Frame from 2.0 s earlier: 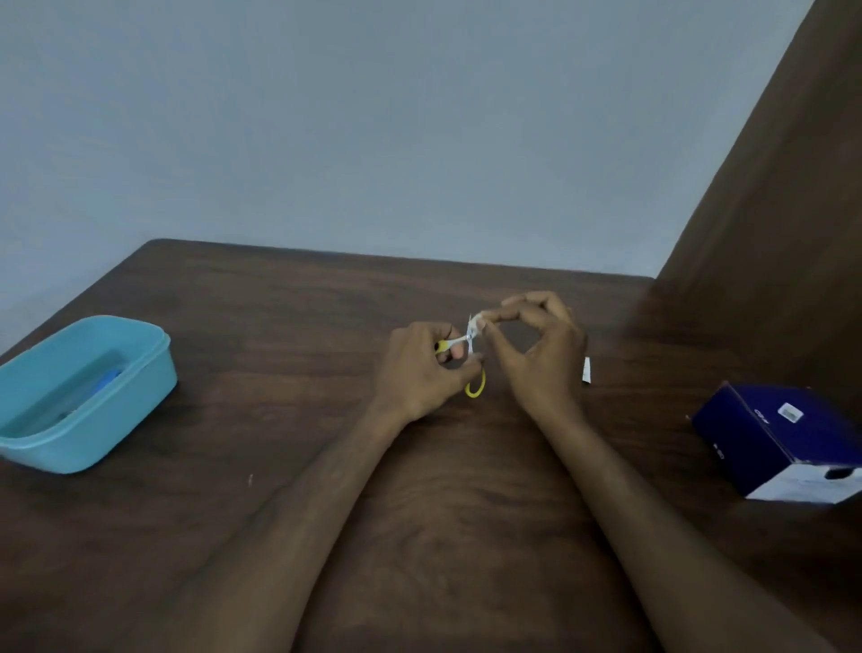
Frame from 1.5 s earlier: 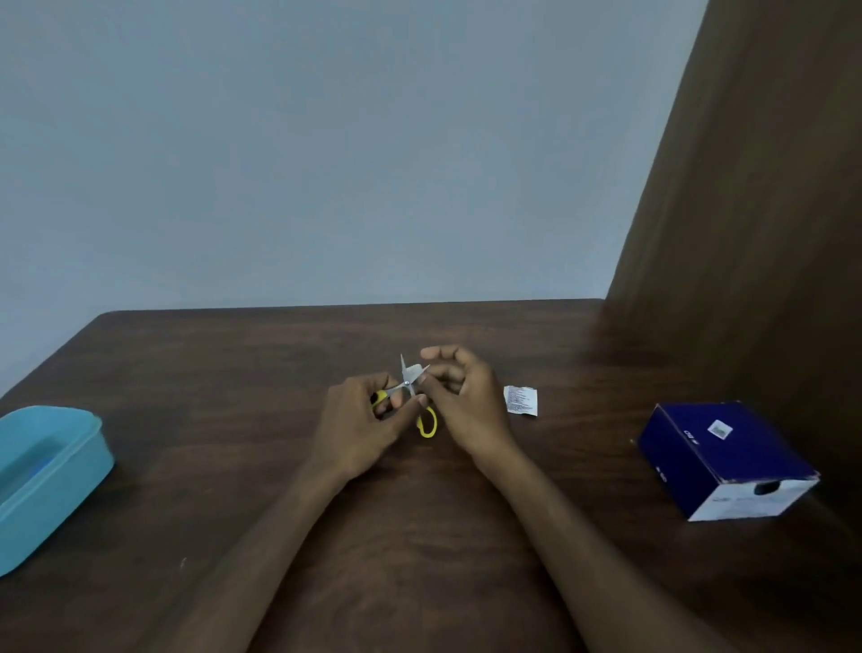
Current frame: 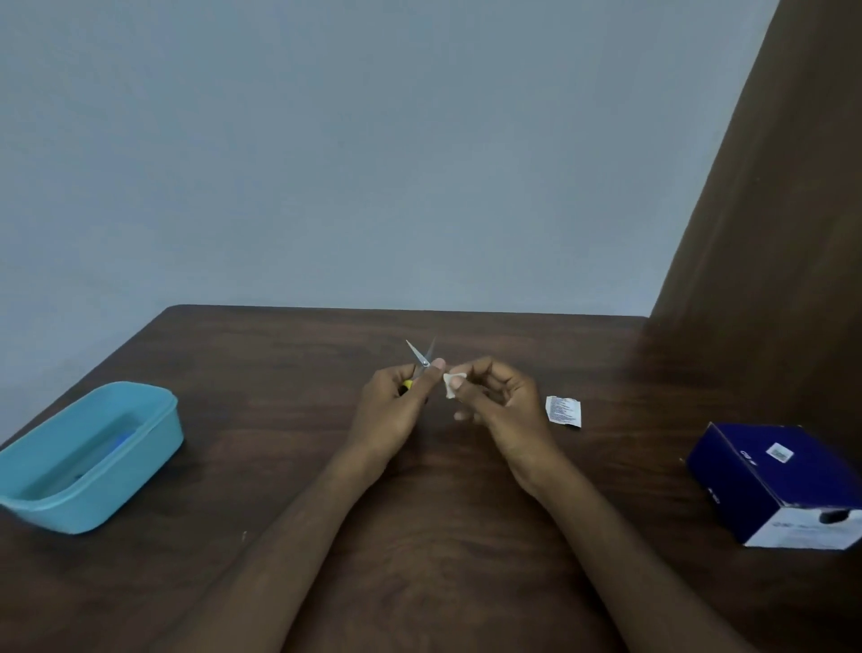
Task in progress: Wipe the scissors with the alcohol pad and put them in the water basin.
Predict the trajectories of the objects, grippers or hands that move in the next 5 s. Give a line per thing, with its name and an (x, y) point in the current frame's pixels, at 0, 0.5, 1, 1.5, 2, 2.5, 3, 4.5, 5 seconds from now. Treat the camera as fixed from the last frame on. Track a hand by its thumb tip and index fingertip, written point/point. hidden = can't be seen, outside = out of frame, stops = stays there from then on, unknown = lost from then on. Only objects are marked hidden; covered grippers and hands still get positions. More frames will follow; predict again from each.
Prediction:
small yellow-handled scissors: (423, 366) (439, 391) (438, 396) (435, 391) (423, 377) (423, 373) (418, 371) (430, 378) (437, 382)
small white alcohol pad: (453, 384) (459, 392) (456, 396) (437, 408) (439, 403) (431, 410) (433, 411) (484, 368) (490, 363)
left hand: (441, 359)/(425, 404) (434, 366)/(434, 384) (436, 371)/(430, 386) (428, 370)/(425, 386) (410, 357)/(410, 368) (410, 355)/(411, 366) (403, 352)/(403, 365) (418, 357)/(416, 371) (426, 360)/(425, 375)
right hand: (454, 382)/(455, 383) (459, 390)/(462, 387) (456, 391)/(459, 390) (437, 410)/(445, 404) (441, 405)/(446, 402) (429, 405)/(433, 406) (441, 407)/(445, 410) (497, 367)/(500, 371) (499, 369)/(498, 372)

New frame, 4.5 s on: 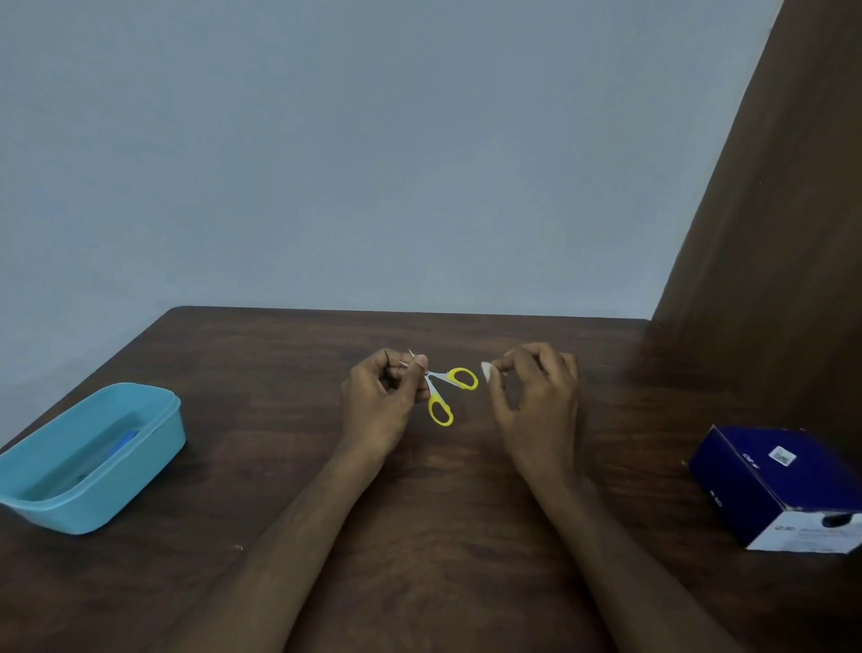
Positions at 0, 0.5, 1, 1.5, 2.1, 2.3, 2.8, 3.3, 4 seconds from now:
small yellow-handled scissors: (432, 380) (439, 385) (433, 392) (450, 385) (450, 400) (447, 388) (443, 385) stops
small white alcohol pad: (486, 370) (492, 366) (445, 393) (467, 362) (445, 382) (461, 387) (456, 390) (466, 393) (452, 390)
right hand: (499, 370)/(502, 374) (501, 372)/(500, 375) (452, 396)/(454, 403) (482, 371)/(481, 364) (459, 397)/(454, 392) (470, 395)/(469, 396) (461, 396)/(464, 397) (474, 389)/(481, 396) (465, 387)/(470, 400)

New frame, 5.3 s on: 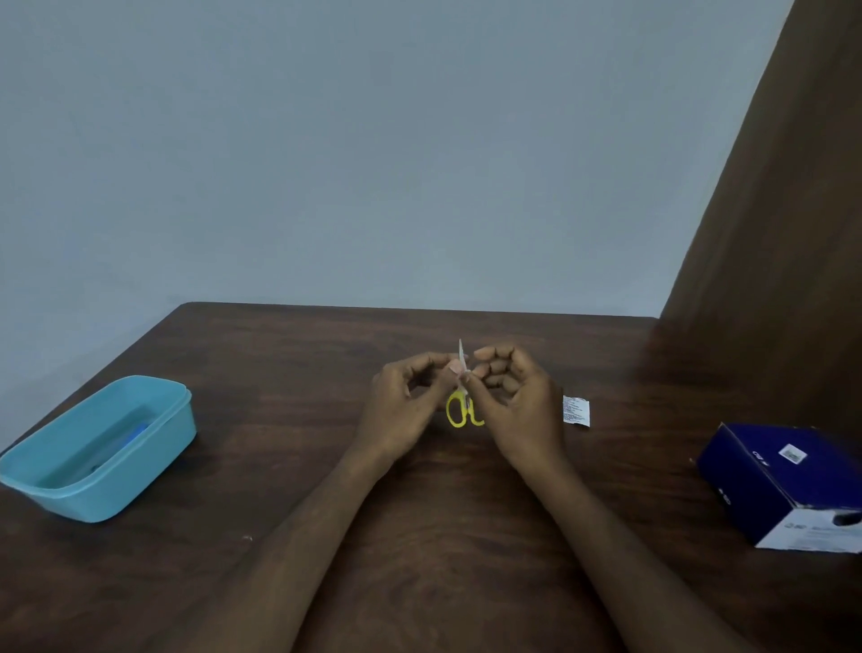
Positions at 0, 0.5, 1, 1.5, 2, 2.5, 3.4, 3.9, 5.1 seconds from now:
small yellow-handled scissors: (463, 390) (467, 374) (463, 369) (467, 376) (474, 381) (477, 390) (477, 389) stops
small white alcohol pad: (461, 376) (497, 357) (485, 365) (477, 359) (501, 359) (488, 359) (510, 356) (507, 357) (492, 361)
left hand: (458, 366)/(464, 365) (464, 390)/(468, 388) (448, 388)/(462, 390) (461, 377)/(462, 392) (473, 385)/(466, 403) (474, 396)/(465, 410) stops
right hand: (463, 377)/(479, 360) (511, 357)/(515, 347) (485, 370)/(491, 358) (476, 362)/(485, 365) (503, 351)/(512, 350) (491, 353)/(503, 363) (513, 344)/(523, 358) (508, 348)/(523, 357) (491, 358)/(507, 369)

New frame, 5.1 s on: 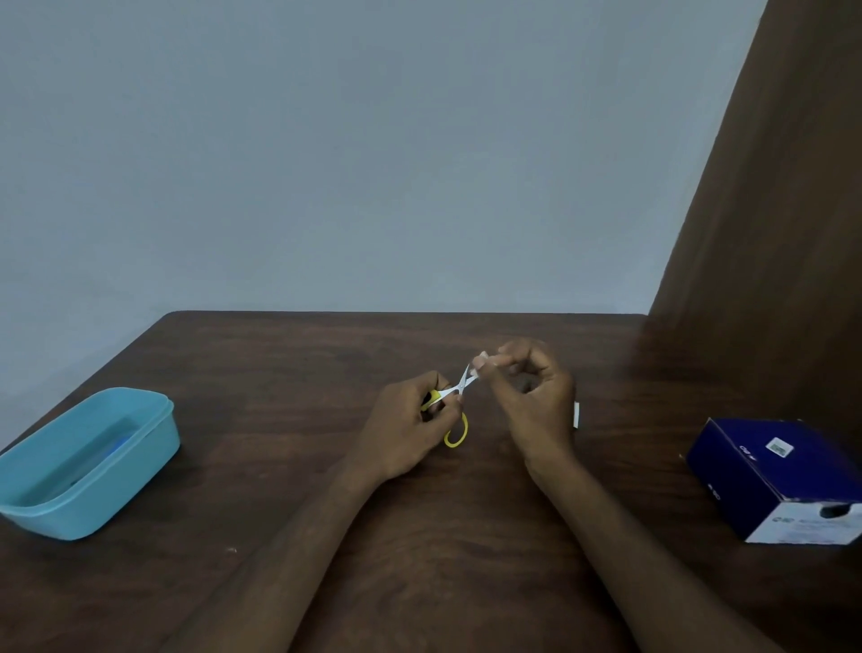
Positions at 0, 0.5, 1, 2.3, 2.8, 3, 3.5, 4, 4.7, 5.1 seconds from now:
small yellow-handled scissors: (459, 388) (461, 391) (460, 389) (459, 390) (485, 381) (497, 373) (479, 391) (454, 390) (412, 374) (420, 372)
small white alcohol pad: (480, 362) (485, 362) (493, 367) (475, 366) (503, 355) (514, 349) (525, 341) (464, 382) (449, 397) (449, 402)
left hand: (456, 398)/(447, 413) (458, 401)/(449, 416) (459, 395)/(449, 412) (476, 411)/(451, 399) (457, 413)/(455, 393) (462, 412)/(460, 396) (472, 412)/(466, 406) (447, 380)/(461, 392) (431, 385)/(428, 380) (438, 382)/(439, 354)
right hand: (478, 360)/(494, 370) (489, 352)/(503, 366) (491, 367)/(497, 366) (473, 372)/(483, 358) (499, 357)/(511, 349) (508, 352)/(521, 344) (519, 344)/(532, 336) (463, 385)/(470, 381) (448, 396)/(456, 393) (440, 404)/(447, 399)

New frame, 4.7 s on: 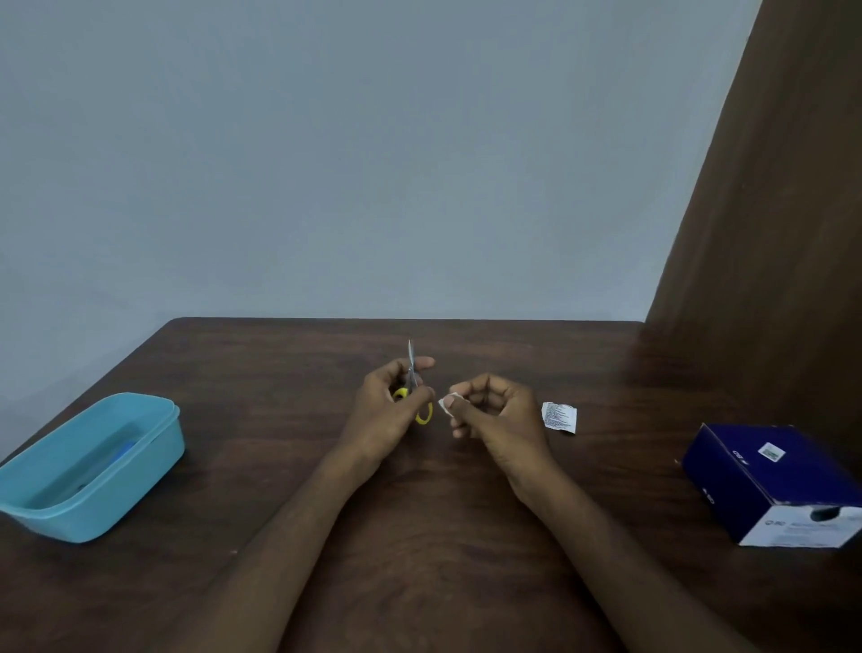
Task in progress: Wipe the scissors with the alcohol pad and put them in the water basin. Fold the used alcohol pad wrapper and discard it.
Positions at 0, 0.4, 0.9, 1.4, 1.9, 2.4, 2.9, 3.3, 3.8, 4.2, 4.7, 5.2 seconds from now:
small yellow-handled scissors: (412, 380) (419, 378) (436, 374) (431, 391) (357, 413) (87, 403) hidden hidden hidden hidden hidden hidden
small white alcohol pad: (448, 403) (448, 408) (460, 402) (462, 410) (399, 429) (396, 444) (397, 439) (407, 419) (545, 363) (587, 364) (459, 386) (446, 386)
white printed alcohol pad wrapper: (559, 417) (559, 417) (559, 417) (559, 417) (559, 417) (559, 417) (559, 417) (559, 417) (559, 417) (562, 415) (412, 416) (418, 415)
left hand: (431, 391)/(428, 385) (438, 388)/(438, 360) (436, 381)/(448, 374) (432, 404)/(436, 399) (347, 437)/(345, 427) (77, 409)/(63, 400) (84, 469)/(76, 453) (141, 416)/(130, 407) (511, 416)/(503, 397) (562, 420)/(546, 398) (410, 413)/(419, 410) (427, 419)/(403, 389)
right hand: (447, 401)/(455, 398) (440, 409)/(447, 405) (448, 403)/(458, 404) (448, 414)/(460, 414) (388, 441)/(394, 434) (392, 447)/(398, 445) (392, 447)/(396, 444) (404, 424)/(409, 416) (551, 360)/(557, 355) (589, 362)/(603, 356) (461, 385)/(465, 380) (452, 389)/(456, 385)

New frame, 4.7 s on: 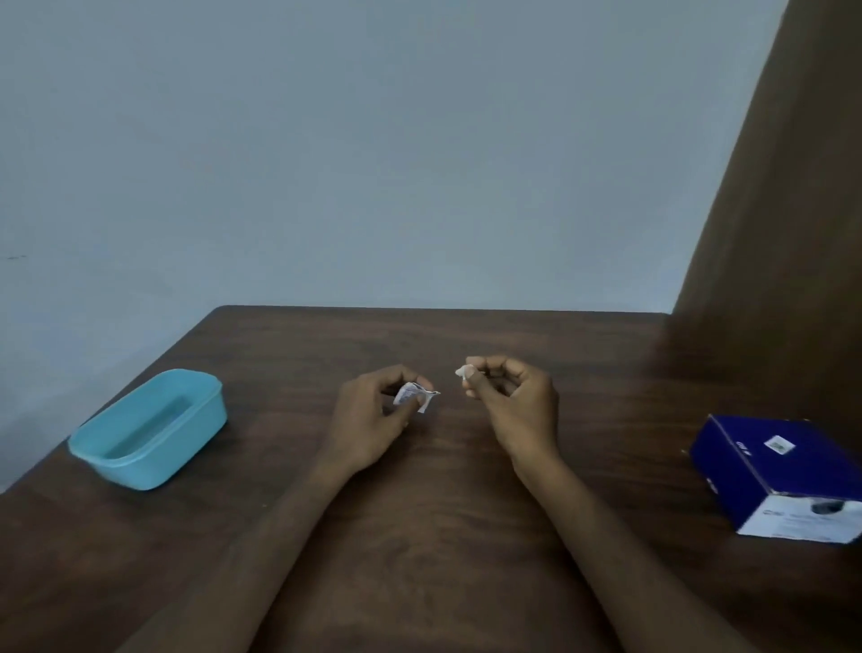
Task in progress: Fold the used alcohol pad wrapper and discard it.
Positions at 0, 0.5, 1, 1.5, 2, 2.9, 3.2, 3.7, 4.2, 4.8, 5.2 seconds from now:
small white alcohol pad: (465, 372) (452, 370) (436, 383) (449, 393) (456, 404) (454, 403) (452, 410) (454, 384) (443, 382) (443, 393) (445, 395)
left hand: (419, 395)/(427, 392) (434, 401)/(413, 373) (437, 400)/(410, 373) (435, 404)/(415, 368) (432, 393)/(421, 372) (429, 387)/(435, 379) (426, 384)/(432, 378) stops
right hand: (467, 370)/(471, 366) (458, 374)/(461, 370) (450, 388)/(447, 385) (463, 392)/(441, 384) (461, 402)/(443, 401) (444, 402)/(438, 411) (446, 402)/(431, 400) (456, 385)/(461, 365) (447, 388)/(451, 386) (432, 401)/(454, 370) (430, 403)/(450, 369)

